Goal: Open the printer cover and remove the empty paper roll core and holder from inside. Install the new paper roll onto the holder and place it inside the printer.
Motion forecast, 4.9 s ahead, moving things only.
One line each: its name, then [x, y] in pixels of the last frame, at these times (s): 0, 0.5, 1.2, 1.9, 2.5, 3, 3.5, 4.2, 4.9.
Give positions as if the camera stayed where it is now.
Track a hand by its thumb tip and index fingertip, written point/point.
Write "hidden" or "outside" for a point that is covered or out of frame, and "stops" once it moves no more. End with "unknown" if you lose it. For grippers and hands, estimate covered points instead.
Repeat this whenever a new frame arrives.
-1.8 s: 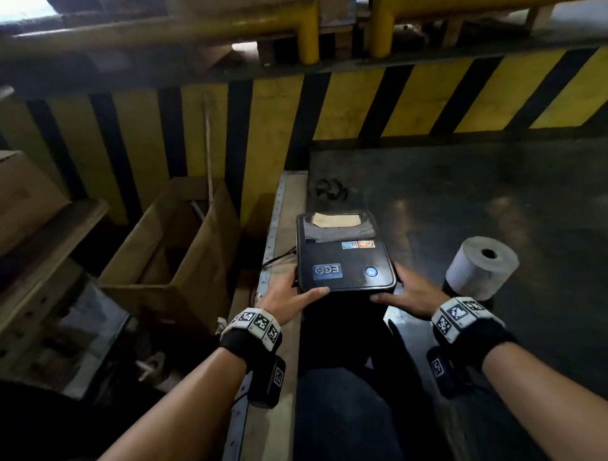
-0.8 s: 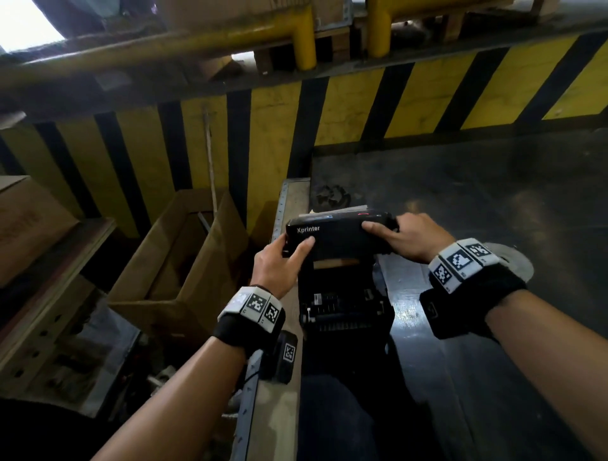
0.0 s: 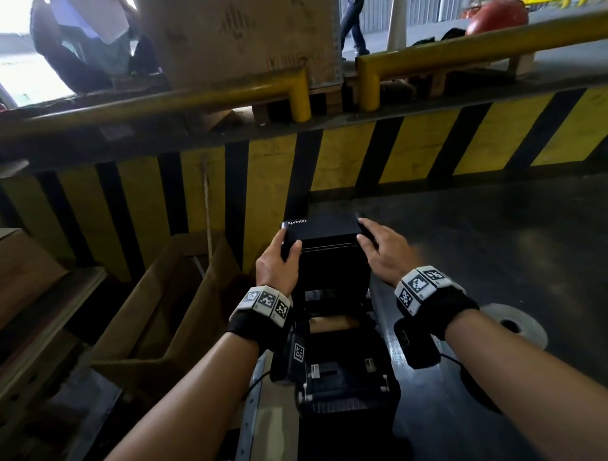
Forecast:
empty brown cardboard core: [333, 323] [333, 323] [330, 312] [443, 387] [506, 445] [496, 453] [466, 447] outside [506, 460]
black roll holder spindle: hidden [363, 319] [361, 309] [498, 401] [556, 449] [544, 449] [600, 450] outside outside
black holder end disc: hidden hidden [302, 313] [393, 376] outside hidden hidden hidden hidden
white paper roll: [514, 329] [514, 329] [514, 329] [514, 329] [514, 329] [514, 329] [514, 329] [514, 329] [493, 335]
left hand: [297, 240]/[285, 225] [306, 298]/[290, 288] [306, 322]/[305, 302] [397, 387]/[398, 371] outside outside/[446, 434] outside/[435, 445] outside/[453, 417] [474, 348]/[468, 326]
right hand: [360, 237]/[361, 221] [371, 313]/[378, 290] [365, 317]/[360, 294] [502, 391]/[486, 372] [554, 434]/[540, 420] [533, 429]/[517, 416] outside [601, 448]/[590, 427] [486, 344]/[477, 316]

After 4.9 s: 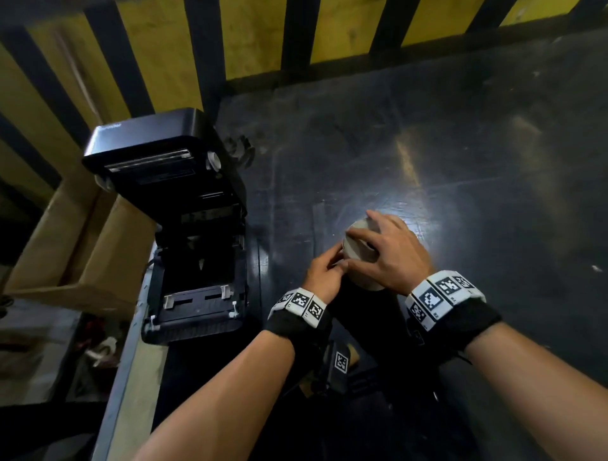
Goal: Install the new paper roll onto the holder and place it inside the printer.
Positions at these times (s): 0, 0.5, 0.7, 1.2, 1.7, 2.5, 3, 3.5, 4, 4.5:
black roll holder spindle: [372, 382] [372, 382] [372, 382] [372, 382] [372, 382] [372, 382] [372, 382] [397, 390] [455, 424] outside
white paper roll: [365, 251] [385, 267] [395, 270] [369, 284] [365, 299] [346, 292] [353, 300] [345, 299] [339, 297] [242, 369]
small white tape scrap: hidden hidden hidden hidden hidden [421, 303] [430, 320] stops
left hand: [345, 265]/[348, 241] [372, 268]/[358, 243] [381, 273]/[365, 239] [365, 272]/[350, 246] [363, 282]/[352, 262] [338, 275]/[329, 255] [361, 301]/[343, 271] [341, 301]/[325, 267] [331, 302]/[311, 267] [193, 422]/[200, 317]
right hand: [344, 264]/[349, 232] [398, 236]/[400, 222] [424, 233]/[413, 229] [393, 269]/[389, 256] [383, 283]/[387, 284] [426, 297]/[427, 298] [430, 318]/[440, 308] [409, 362]/[414, 343] [461, 370]/[473, 369] [465, 372]/[479, 368]

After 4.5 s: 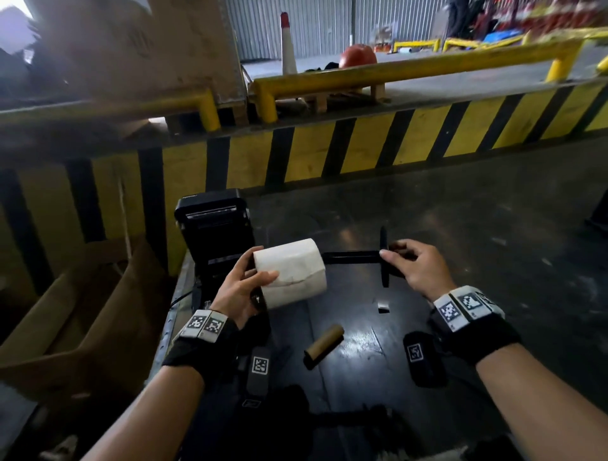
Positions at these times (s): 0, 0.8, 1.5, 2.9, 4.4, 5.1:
black roll holder spindle: [363, 257] [313, 329] [303, 326] [353, 279] [187, 257] [194, 224]
black holder end disc: hidden [256, 378] [256, 378] [276, 313] [165, 265] [169, 244]
white paper roll: [290, 273] [273, 328] [282, 321] [330, 294] [200, 263] [199, 238]
left hand: [277, 275]/[270, 250] [254, 335]/[259, 295] [262, 329]/[266, 287] [270, 327]/[268, 319] [187, 260]/[195, 257] [183, 254]/[181, 231]
right hand: [381, 252]/[385, 251] [336, 313]/[338, 306] [303, 289]/[293, 296] [341, 274]/[338, 277] [207, 232]/[219, 234] [226, 225]/[224, 228]

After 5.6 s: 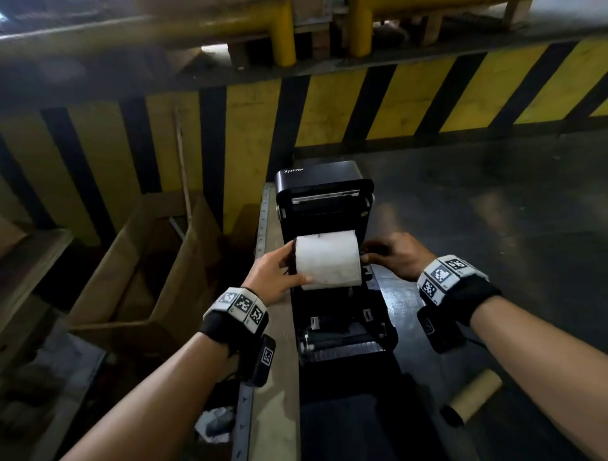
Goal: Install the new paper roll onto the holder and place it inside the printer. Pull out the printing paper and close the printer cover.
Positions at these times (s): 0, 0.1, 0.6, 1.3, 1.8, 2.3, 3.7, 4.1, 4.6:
black roll holder spindle: [362, 255] [361, 260] [364, 269] hidden hidden hidden hidden hidden hidden
black holder end disc: [295, 259] [296, 264] [303, 274] hidden hidden hidden hidden hidden hidden
white paper roll: [328, 259] [328, 265] [333, 275] stops
left hand: [315, 281]/[304, 240] [315, 283]/[304, 245] [321, 290]/[305, 255] [317, 290]/[305, 286] [321, 298]/[314, 306] [322, 309]/[308, 319] [320, 314]/[309, 312] [330, 322]/[328, 311] [335, 325]/[332, 324]
right hand: [362, 260]/[360, 253] [362, 264]/[359, 256] [362, 274]/[360, 269] [352, 287]/[364, 298] [356, 297]/[365, 301] [355, 304]/[365, 309] [360, 306]/[365, 308] [358, 311]/[364, 310] [360, 325]/[365, 321]

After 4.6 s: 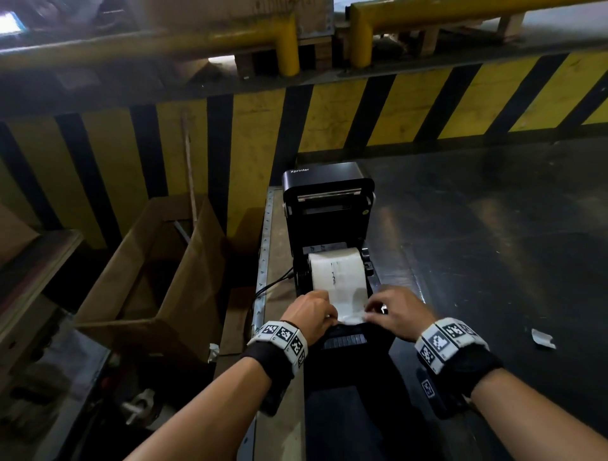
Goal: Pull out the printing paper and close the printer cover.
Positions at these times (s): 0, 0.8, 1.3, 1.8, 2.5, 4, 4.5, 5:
black printer cover: [329, 202] [329, 202] [329, 202] [329, 202] [328, 201] [345, 277] stops
left hand: [338, 317]/[336, 317] [332, 340]/[332, 336] [341, 370]/[340, 371] [349, 388]/[341, 379] [293, 174]/[276, 175] [338, 334]/[311, 283] stops
right hand: [362, 316]/[367, 313] [373, 342]/[373, 340] [386, 372]/[388, 371] [396, 384]/[389, 377] [360, 166]/[370, 161] [372, 318]/[386, 277] [373, 318]/[387, 277] [378, 323]/[387, 277]

